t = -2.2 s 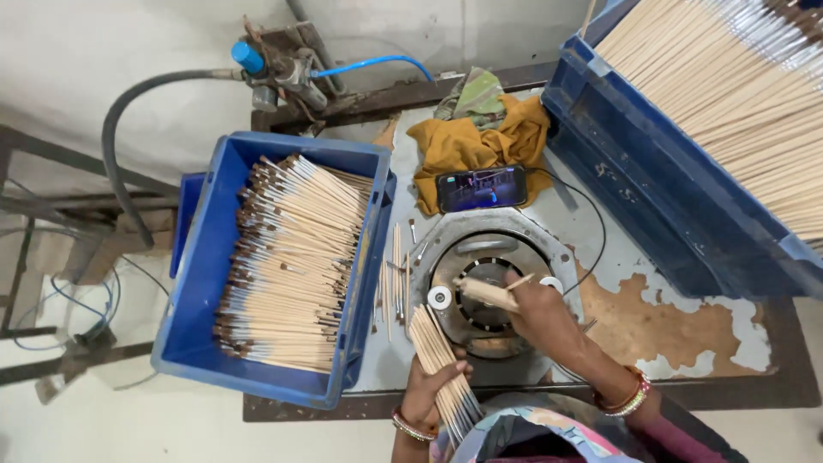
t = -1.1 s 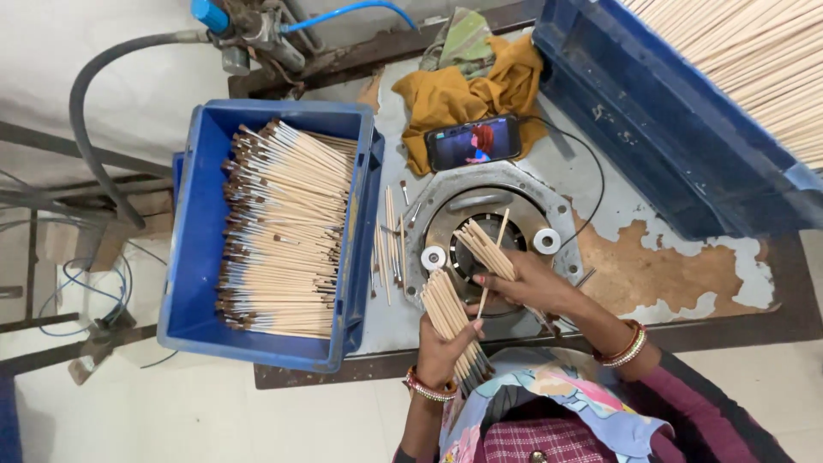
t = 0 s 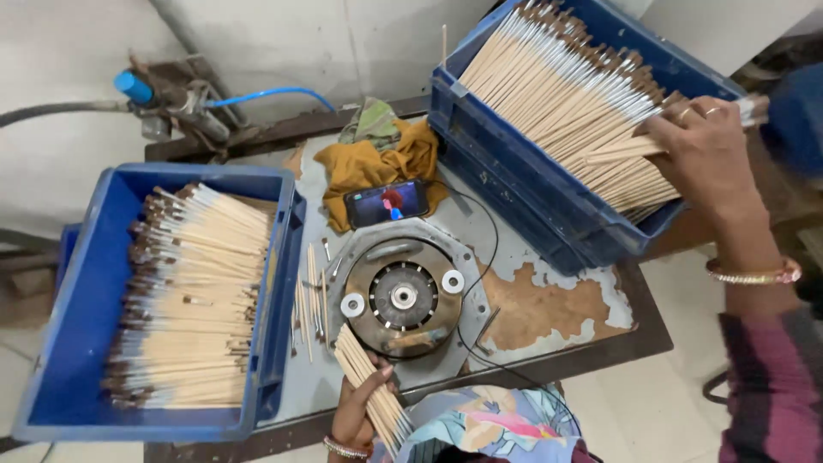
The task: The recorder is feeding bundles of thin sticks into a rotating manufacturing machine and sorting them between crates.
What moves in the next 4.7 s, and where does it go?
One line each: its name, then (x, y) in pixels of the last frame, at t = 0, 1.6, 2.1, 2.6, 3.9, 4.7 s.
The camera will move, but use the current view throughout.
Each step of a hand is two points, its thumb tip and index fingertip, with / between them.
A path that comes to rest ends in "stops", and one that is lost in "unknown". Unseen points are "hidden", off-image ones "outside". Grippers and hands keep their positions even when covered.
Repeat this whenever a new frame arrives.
large bundle of wooden paintbrushes: (373, 390) (147, 371) (185, 267) (201, 253) (148, 323) (363, 412)
left hand: (385, 374)/(375, 363) (163, 350)/(165, 318) (206, 258)/(228, 221) (241, 249)/(247, 233) (150, 298)/(124, 300) (366, 379)/(359, 351)

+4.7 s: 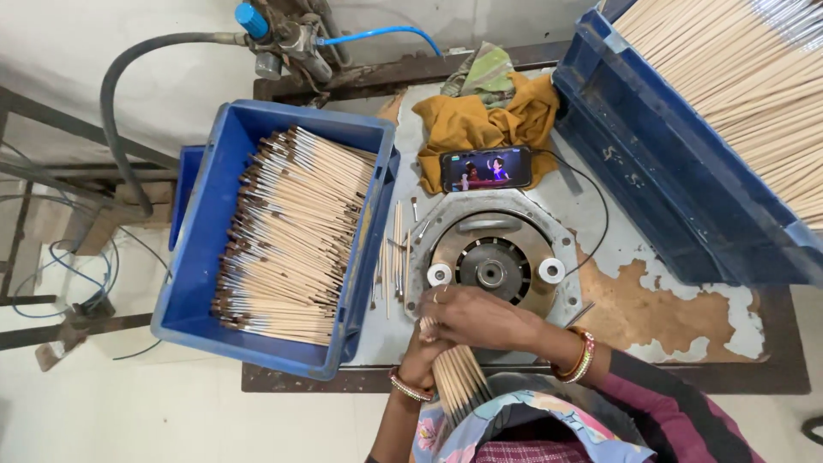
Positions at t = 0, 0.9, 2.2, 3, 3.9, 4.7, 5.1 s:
large bundle of wooden paintbrushes: (453, 370) (436, 362) (435, 366) (433, 358) (434, 362) (430, 366) (442, 348)
small bundle of wooden paintbrushes: hidden (556, 253) (502, 274) (500, 270) (498, 279) (494, 277) (496, 309)
left hand: (454, 338)/(449, 308) (428, 318)/(427, 309) (445, 348)/(428, 318) (433, 332)/(431, 321) (437, 336)/(431, 321) (429, 337)/(427, 325) (460, 332)/(451, 307)
right hand: (426, 322)/(417, 298) (575, 241)/(565, 247) (501, 277)/(494, 267) (503, 279)/(498, 261) (505, 278)/(491, 259) (501, 278)/(490, 265) (505, 320)/(496, 300)

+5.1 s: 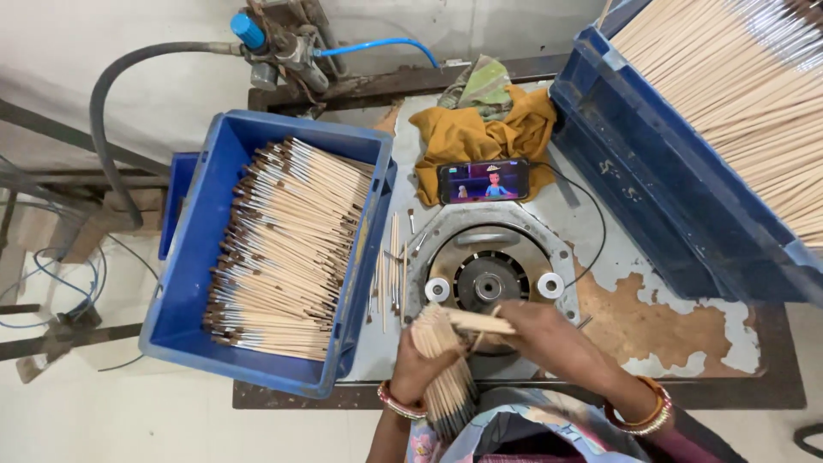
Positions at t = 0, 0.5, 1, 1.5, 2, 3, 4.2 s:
large bundle of wooden paintbrushes: (444, 367) (439, 377) (441, 376) (443, 375) (430, 383) (439, 379) (442, 368)
small bundle of wooden paintbrushes: (499, 327) (496, 294) (495, 288) (469, 342) (492, 294) (494, 299) (525, 311)
left hand: (462, 350)/(453, 324) (443, 356)/(436, 342) (446, 345)/(443, 334) (464, 360)/(454, 330) (441, 364)/(433, 349) (447, 361)/(439, 344) (462, 351)/(453, 326)
right hand: (508, 338)/(499, 317) (503, 300)/(488, 285) (516, 294)/(502, 270) (476, 347)/(466, 317) (503, 296)/(491, 277) (498, 304)/(485, 287) (516, 321)/(502, 302)

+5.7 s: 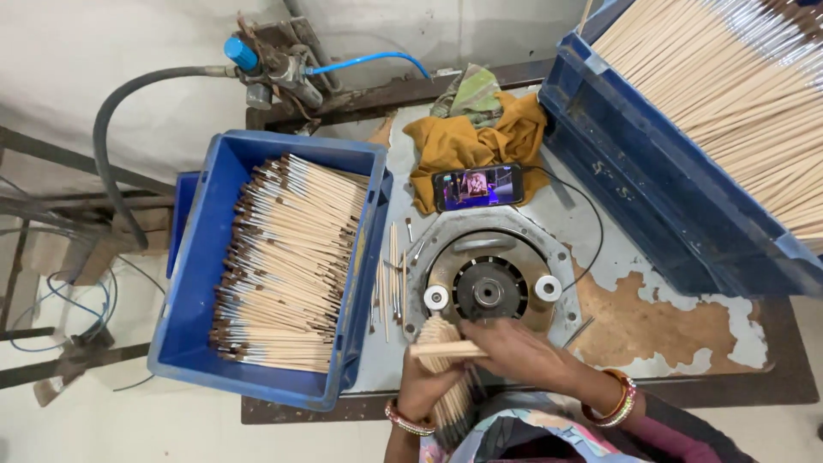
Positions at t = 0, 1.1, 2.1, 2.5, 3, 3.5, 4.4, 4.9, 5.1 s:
small bundle of wooden paintbrushes: (473, 349) (512, 301) (498, 304) (487, 335) (497, 307) (492, 351) (502, 343) (499, 309) (482, 345)
left hand: (464, 365)/(456, 334) (444, 351)/(441, 339) (435, 358)/(432, 347) (459, 362)/(451, 342) (432, 356)/(433, 346) (462, 366)/(451, 337) (460, 361)/(450, 337) (444, 368)/(440, 354) (462, 370)/(452, 345)
right hand: (472, 353)/(465, 327) (506, 309)/(502, 292) (507, 310)/(494, 284) (479, 338)/(471, 319) (504, 309)/(492, 283) (493, 354)/(480, 335) (495, 353)/(489, 328) (501, 311)/(487, 291) (478, 353)/(466, 324)

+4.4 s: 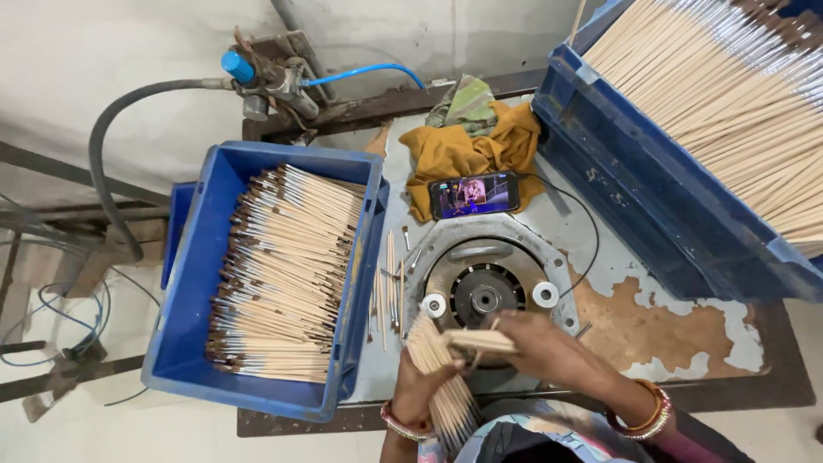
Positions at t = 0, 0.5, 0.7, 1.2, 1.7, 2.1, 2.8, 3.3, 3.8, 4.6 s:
large bundle of wooden paintbrushes: (441, 379) (442, 388) (448, 382) (435, 390) (448, 381) (440, 390) (459, 390) (440, 390) (449, 391) (454, 396)
small bundle of wooden paintbrushes: (504, 343) (501, 310) (484, 346) (500, 307) (497, 353) (511, 309) (510, 339) (512, 307) (520, 327) (505, 337)
left hand: (463, 362)/(452, 338) (447, 369)/(442, 356) (464, 371)/(455, 346) (448, 374)/(440, 361) (467, 370)/(459, 339) (438, 361)/(441, 356) (480, 379)/(476, 355) (445, 358)/(441, 351) (458, 366)/(452, 355) (475, 386)/(464, 353)
right hand: (497, 354)/(491, 329) (503, 312)/(489, 291) (480, 353)/(468, 325) (504, 309)/(490, 286) (493, 360)/(490, 346) (511, 309)/(499, 287) (494, 353)/(497, 337) (511, 307)/(498, 283) (497, 341)/(490, 321) (474, 352)/(471, 318)

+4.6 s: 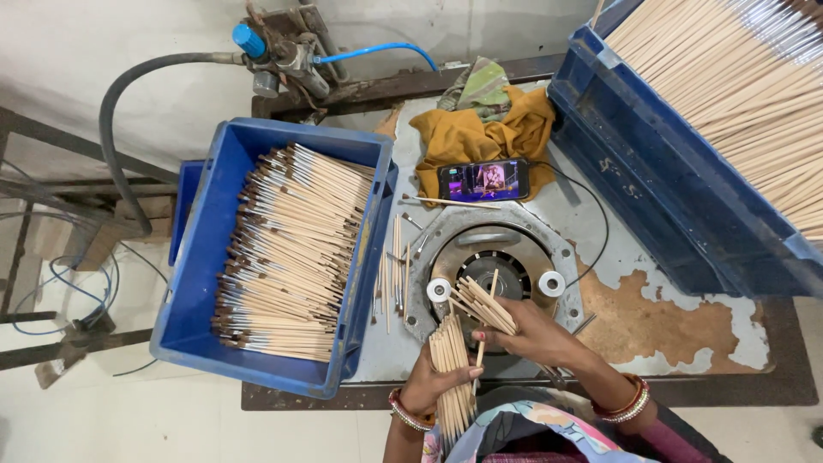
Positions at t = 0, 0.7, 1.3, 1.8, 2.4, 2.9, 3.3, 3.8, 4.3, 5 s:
large bundle of wooden paintbrushes: (453, 379) (453, 380) (452, 381) (450, 379) (430, 372) (435, 383) (434, 387) (416, 398) (419, 395) (436, 384)
small bundle of wooden paintbrushes: (507, 323) (505, 327) (506, 326) (503, 322) (545, 356) (763, 49) hidden hidden hidden hidden
single wooden paintbrush: (450, 202) (450, 202) (450, 202) (450, 202) (450, 202) (450, 202) (450, 202) (439, 197) (409, 225) (438, 330)
left hand: (474, 370)/(464, 338) (476, 373)/(469, 340) (474, 371)/(466, 346) (471, 364)/(462, 337) (429, 347)/(424, 336) (428, 351)/(426, 345) (429, 352)/(423, 344) (411, 368)/(405, 358) (414, 361)/(407, 351) (437, 354)/(440, 341)
right hand: (475, 336)/(473, 304) (472, 342)/(469, 310) (476, 340)/(479, 316) (478, 328)/(473, 307) (514, 366)/(508, 346) (708, 110)/(714, 58) (715, 102)/(730, 88) (406, 204)/(405, 193) (401, 218)/(406, 214) (471, 397)/(457, 386)

